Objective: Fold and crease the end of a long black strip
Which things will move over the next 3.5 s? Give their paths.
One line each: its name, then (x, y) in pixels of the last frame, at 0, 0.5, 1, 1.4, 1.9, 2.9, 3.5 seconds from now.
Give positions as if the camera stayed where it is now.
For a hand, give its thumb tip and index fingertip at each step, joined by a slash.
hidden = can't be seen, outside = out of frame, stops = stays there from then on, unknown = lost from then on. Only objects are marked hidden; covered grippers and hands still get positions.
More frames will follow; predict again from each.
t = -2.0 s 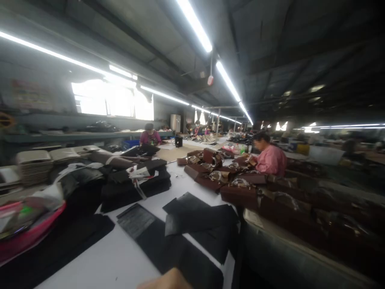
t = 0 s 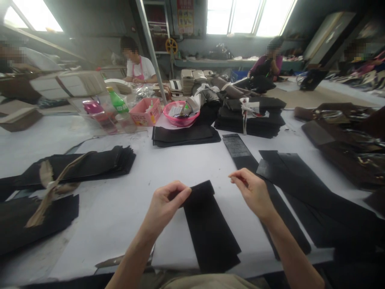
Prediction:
black strip with folded end: (211, 226) (181, 206) (171, 218) (170, 224) (186, 211) (180, 203) (179, 203)
left hand: (191, 189)/(189, 198) (136, 171)/(136, 173) (122, 184)/(123, 186) (120, 187)/(121, 190) (125, 201)/(129, 198) (135, 217)/(131, 204) (128, 227)/(127, 214)
right hand: (230, 180)/(228, 181) (211, 211)/(212, 200) (211, 219)/(213, 220) (209, 221)/(212, 220) (218, 196)/(221, 186) (137, 195)/(130, 191) (137, 195)/(130, 189)

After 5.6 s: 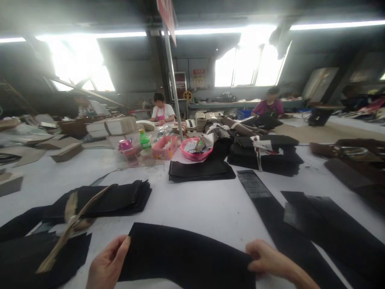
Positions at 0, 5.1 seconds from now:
black strip with glossy glued tip: (340, 237) outside
right hand: (250, 268)/(253, 263) (336, 258)/(331, 244)

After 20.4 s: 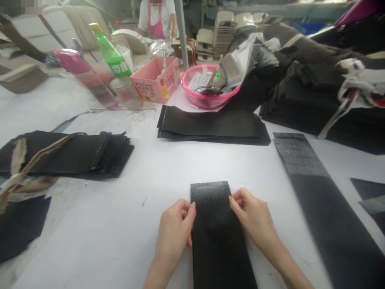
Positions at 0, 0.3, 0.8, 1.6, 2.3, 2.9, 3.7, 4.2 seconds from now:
black strip with glossy glued tip: (220, 239) (220, 240) (221, 239) (221, 240) (221, 246) (222, 259) (226, 275) (224, 275)
left hand: (197, 202)/(193, 219) (197, 202)/(193, 219) (199, 204)/(192, 221) (198, 203)/(192, 220) (198, 203)/(193, 220) (197, 205)/(193, 220) (200, 208)/(210, 197) (203, 199)/(208, 198)
right hand: (231, 197)/(234, 204) (231, 198)/(234, 205) (232, 198)/(235, 205) (232, 198)/(235, 205) (232, 198)/(235, 204) (232, 199)/(230, 198) (236, 198)/(234, 194) (215, 190)/(214, 183)

